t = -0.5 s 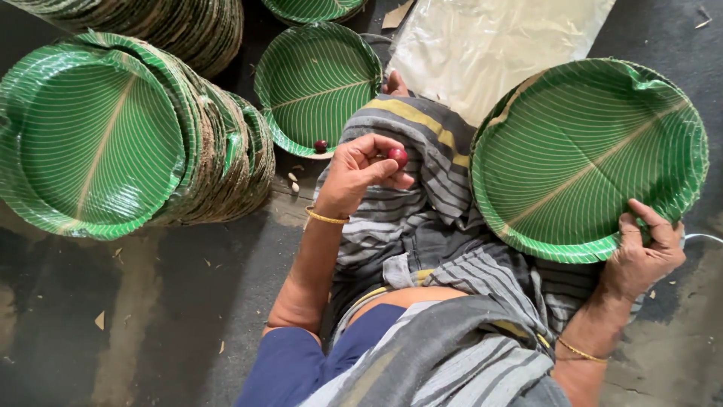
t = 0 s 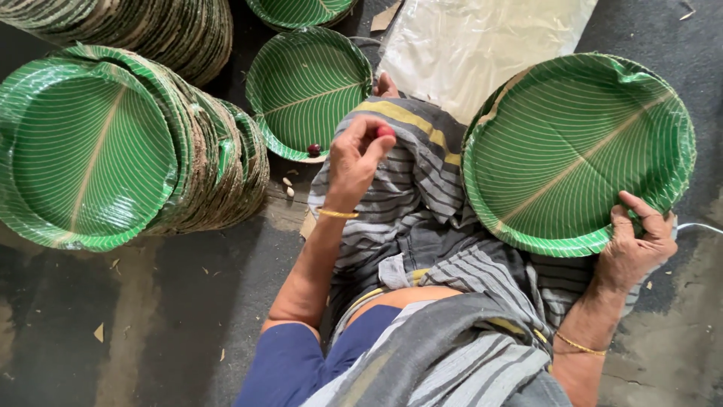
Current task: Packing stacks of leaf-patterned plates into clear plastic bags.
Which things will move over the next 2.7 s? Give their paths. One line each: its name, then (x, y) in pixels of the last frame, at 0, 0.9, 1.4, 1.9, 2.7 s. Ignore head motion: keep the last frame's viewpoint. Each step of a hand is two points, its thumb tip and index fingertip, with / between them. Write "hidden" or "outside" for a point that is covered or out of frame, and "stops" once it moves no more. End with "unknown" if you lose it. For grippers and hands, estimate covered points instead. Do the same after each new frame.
stack of green leaf-patterned plates: (578, 154) (576, 157) (627, 160) (598, 143) (712, 189)
small dark red fruit: (385, 133) hidden hidden (523, 224) hidden
left hand: (394, 139)/(390, 130) (406, 133)/(389, 108) (427, 150)/(424, 158) (517, 203)/(542, 214) outside
right hand: (613, 213)/(622, 200) (614, 211)/(623, 201) (640, 229)/(662, 213) (618, 209)/(644, 193) (665, 260)/(691, 256)

